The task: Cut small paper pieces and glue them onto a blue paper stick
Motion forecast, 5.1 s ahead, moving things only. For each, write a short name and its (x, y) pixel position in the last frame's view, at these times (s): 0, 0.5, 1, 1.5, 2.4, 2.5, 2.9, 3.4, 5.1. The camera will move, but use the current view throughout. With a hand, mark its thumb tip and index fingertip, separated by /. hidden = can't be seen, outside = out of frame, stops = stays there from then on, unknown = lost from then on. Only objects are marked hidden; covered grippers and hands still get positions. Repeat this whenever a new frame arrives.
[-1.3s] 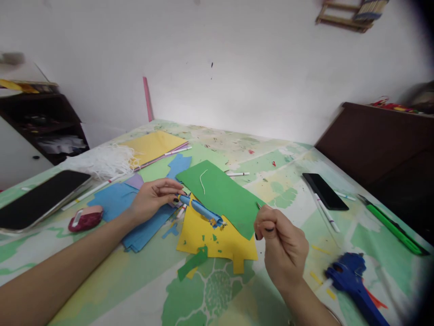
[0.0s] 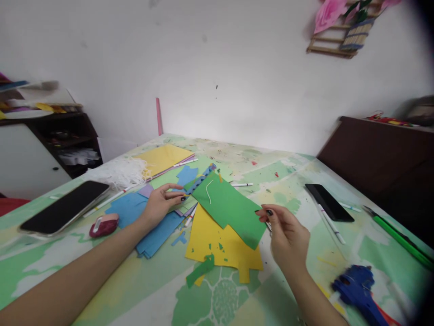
blue decorated paper stick: (200, 180) (192, 176) (198, 183) (217, 205) (220, 208) (220, 208) (220, 207) (219, 207) (178, 183)
left hand: (187, 197)/(183, 188) (182, 193)/(176, 185) (185, 197)/(182, 188) (201, 218)/(201, 209) (204, 225)/(203, 216) stops
right hand: (270, 212)/(264, 208) (257, 215)/(253, 209) (246, 218)/(246, 221) (241, 216)/(238, 200) (241, 217)/(239, 218) (241, 217)/(240, 218) (245, 215)/(245, 218) (244, 216)/(244, 218) unknown

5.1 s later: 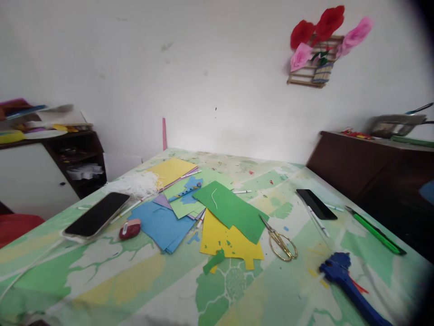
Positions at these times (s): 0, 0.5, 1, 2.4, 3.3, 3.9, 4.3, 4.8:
blue decorated paper stick: (185, 192) (185, 192) (192, 188) (227, 169) (196, 181) (194, 186) stops
gold scissors: (277, 238) (277, 238) (277, 238) (277, 238) (277, 238) (277, 240) (284, 236) (274, 228)

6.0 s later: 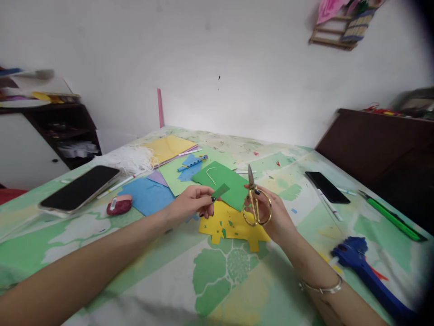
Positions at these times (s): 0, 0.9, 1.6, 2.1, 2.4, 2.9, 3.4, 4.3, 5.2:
gold scissors: (254, 198) (235, 223) (235, 223) (234, 223) (235, 223) (242, 217) (239, 221) stops
small green paper strip: (220, 192) (222, 196) (226, 200) (226, 201) (225, 200) (220, 203) (216, 200) (212, 198) (212, 198)
left hand: (217, 200)/(218, 201) (220, 201)/(216, 210) (222, 208)/(217, 215) (222, 208)/(217, 214) (222, 208)/(216, 215) (220, 203)/(224, 208) (217, 201)/(213, 204) (211, 201)/(210, 199) (212, 202)/(211, 200)
right hand: (254, 191)/(247, 187) (225, 227)/(230, 233) (224, 229)/(227, 232) (223, 228)/(226, 232) (220, 230)/(228, 234) (226, 222)/(236, 226) (225, 225)/(237, 231) (225, 230)/(236, 235) (223, 229)/(235, 236)

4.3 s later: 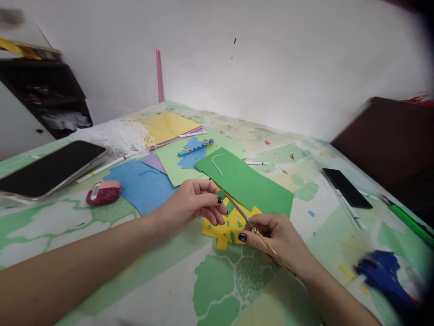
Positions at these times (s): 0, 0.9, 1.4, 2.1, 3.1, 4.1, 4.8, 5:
gold scissors: (255, 229) (254, 229) (253, 230) (254, 231) (258, 230) (253, 248) stops
small green paper strip: (222, 195) (220, 195) (220, 195) (219, 195) (222, 198) (214, 222) (213, 226) (213, 226)
left hand: (222, 201)/(220, 198) (222, 202)/(221, 199) (223, 202)/(222, 198) (223, 201)/(220, 198) (221, 200)/(221, 202) (213, 224)/(215, 228) (213, 228)/(214, 233) (214, 227)/(214, 232)
right hand: (237, 239)/(249, 244) (235, 239)/(248, 245) (235, 238)/(248, 246) (237, 241)/(246, 244) (241, 245)/(252, 247) (246, 273)/(252, 273) (244, 281)/(248, 275) (245, 281)/(248, 274)

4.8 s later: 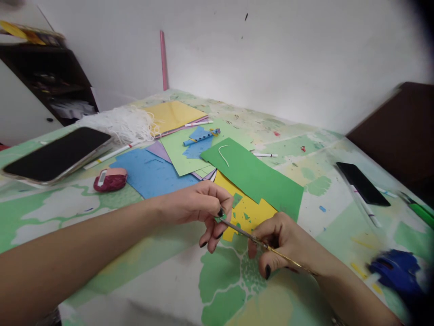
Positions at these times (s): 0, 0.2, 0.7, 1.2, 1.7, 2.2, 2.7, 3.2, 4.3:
gold scissors: (261, 243) (261, 243) (271, 228) (265, 229) (264, 231) (263, 231) (262, 230) (262, 231) (263, 226)
small green paper strip: (220, 216) (220, 216) (228, 197) (227, 192) (227, 196) (227, 195) (226, 194) (226, 195) (239, 190)
left hand: (221, 219)/(222, 224) (221, 218)/(222, 223) (227, 198)/(225, 202) (231, 195)/(227, 198) (226, 200)/(226, 202) (225, 199)/(227, 202) (227, 198)/(227, 201) (227, 200)/(228, 202) (238, 191)/(236, 198)
right hand: (252, 273)/(256, 267) (253, 274)/(255, 266) (261, 250)/(262, 247) (251, 252)/(261, 247) (249, 254)/(260, 248) (247, 250)/(259, 251) (247, 250)/(262, 253) (245, 250)/(257, 251) (242, 226)/(256, 239)

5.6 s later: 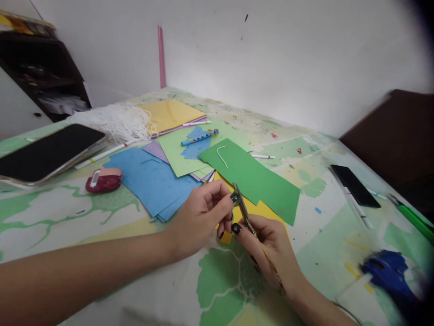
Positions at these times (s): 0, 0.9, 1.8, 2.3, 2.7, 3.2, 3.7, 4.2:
gold scissors: (253, 231) (255, 231) (258, 231) (260, 229) stops
left hand: (236, 196)/(229, 207) (238, 196)/(231, 207) (238, 199)/(231, 204) (240, 199)/(234, 200) (240, 199)/(233, 200) (238, 196)/(231, 199) (237, 193)/(230, 197) (237, 192)/(231, 193)
right hand: (232, 226)/(239, 242) (235, 226)/(242, 244) (237, 226)/(257, 244) (238, 227)/(257, 242) (240, 226)/(259, 242) (240, 226)/(261, 241) (240, 231)/(263, 241) (241, 231)/(259, 242)

